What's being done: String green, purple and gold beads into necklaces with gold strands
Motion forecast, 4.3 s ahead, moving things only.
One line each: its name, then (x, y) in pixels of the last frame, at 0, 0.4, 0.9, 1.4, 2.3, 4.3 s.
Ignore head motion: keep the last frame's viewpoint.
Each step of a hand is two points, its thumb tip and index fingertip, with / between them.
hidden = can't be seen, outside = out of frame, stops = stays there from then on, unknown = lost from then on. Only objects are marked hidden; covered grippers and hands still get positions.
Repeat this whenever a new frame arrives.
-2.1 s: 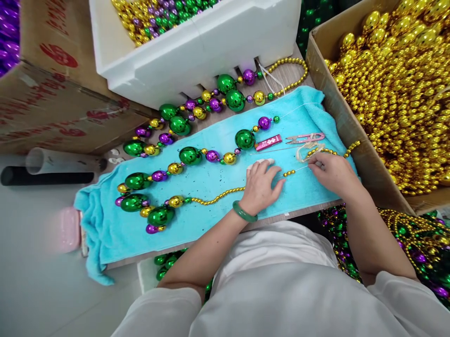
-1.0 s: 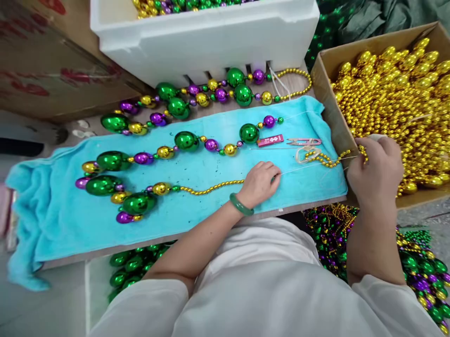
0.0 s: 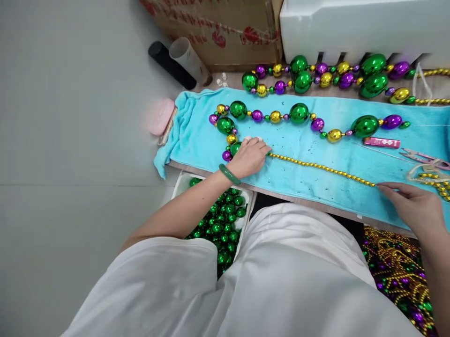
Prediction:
green, purple and gold bead necklace with gold strand: (236, 149) (224, 160) (226, 162) (222, 162) (225, 155) (218, 162)
left hand: (264, 156)/(271, 152) (260, 162)/(261, 160) (249, 172)/(253, 173) (246, 173)/(250, 174) (249, 170)/(251, 172) (246, 179)/(249, 182)
right hand: (382, 189)/(381, 187) (382, 194)/(380, 194) (373, 211)/(371, 213) (364, 207)/(361, 208) (362, 205)/(362, 207) unknown

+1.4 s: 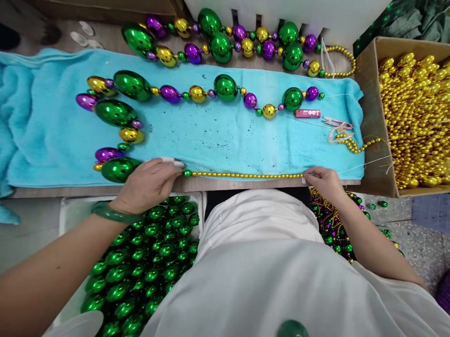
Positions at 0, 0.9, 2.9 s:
green, purple and gold bead necklace with gold strand: (120, 169) (122, 158) (120, 171)
left hand: (175, 176)/(183, 175) (178, 171)/(184, 172) (178, 183)/(185, 185)

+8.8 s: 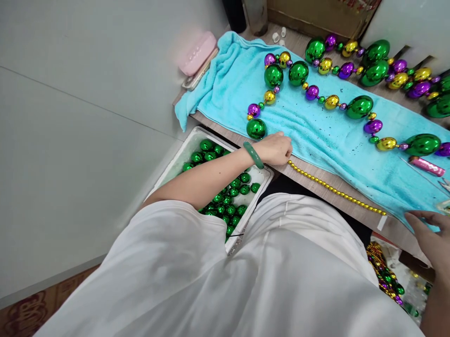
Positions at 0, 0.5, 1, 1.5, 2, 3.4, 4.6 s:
pink thread snips with cord loop: (446, 188) (446, 188) (446, 188) outside outside (305, 167) (306, 159)
right hand: (406, 215)/(411, 217) (407, 212)/(410, 212) (444, 202)/(441, 201) (449, 185)/outside outside (295, 167)/(298, 167) (299, 160)/(300, 162)

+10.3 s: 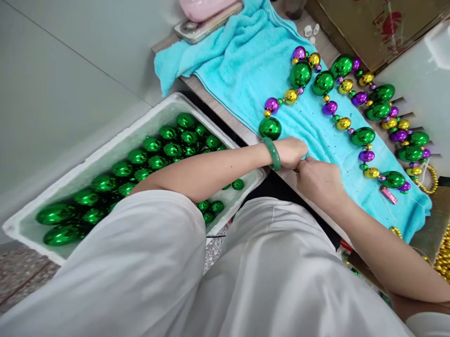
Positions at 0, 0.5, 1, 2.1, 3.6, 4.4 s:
green, purple and gold bead necklace with gold strand: (270, 129) (268, 126) (274, 126) (285, 123) (272, 126) (301, 129)
pink thread snips with cord loop: (297, 170) (348, 183) (414, 217) hidden (395, 213) (395, 213)
left hand: (298, 162)/(294, 164) (295, 162)/(292, 164) (297, 163)/(291, 163) (305, 161)/(292, 160) (296, 164)/(291, 163) (301, 160)/(289, 156)
right hand: (303, 171)/(301, 171) (346, 185)/(343, 178) (397, 209)/(387, 199) (397, 199)/(389, 194) (379, 225)/(380, 221) (380, 239)/(374, 234)

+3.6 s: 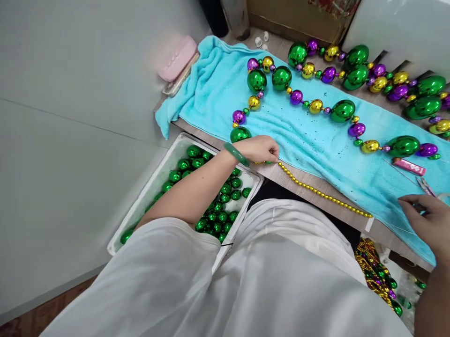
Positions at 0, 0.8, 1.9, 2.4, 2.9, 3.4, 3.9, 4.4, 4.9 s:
green, purple and gold bead necklace with gold strand: (241, 136) (255, 131) (283, 135) (262, 136) (291, 121) (308, 129) (313, 127) (317, 124) (302, 121)
pink thread snips with cord loop: (427, 188) (427, 188) (427, 188) (427, 188) (427, 188) (427, 188) (427, 188) (427, 188) (421, 181)
left hand: (276, 161)/(273, 163) (279, 157)/(271, 156) (390, 193)/(380, 188) (293, 157)/(293, 150) (340, 143)/(338, 135) (345, 149)/(332, 148) (381, 173)/(380, 161) (387, 145)/(374, 147) (381, 166)/(368, 167)
right hand: (400, 206)/(402, 202) (408, 224)/(398, 219) (441, 190)/(420, 184) outside (377, 182)/(370, 178) (402, 192)/(387, 190) (389, 185)/(374, 181) (422, 200)/(411, 200) (428, 187)/(423, 183)

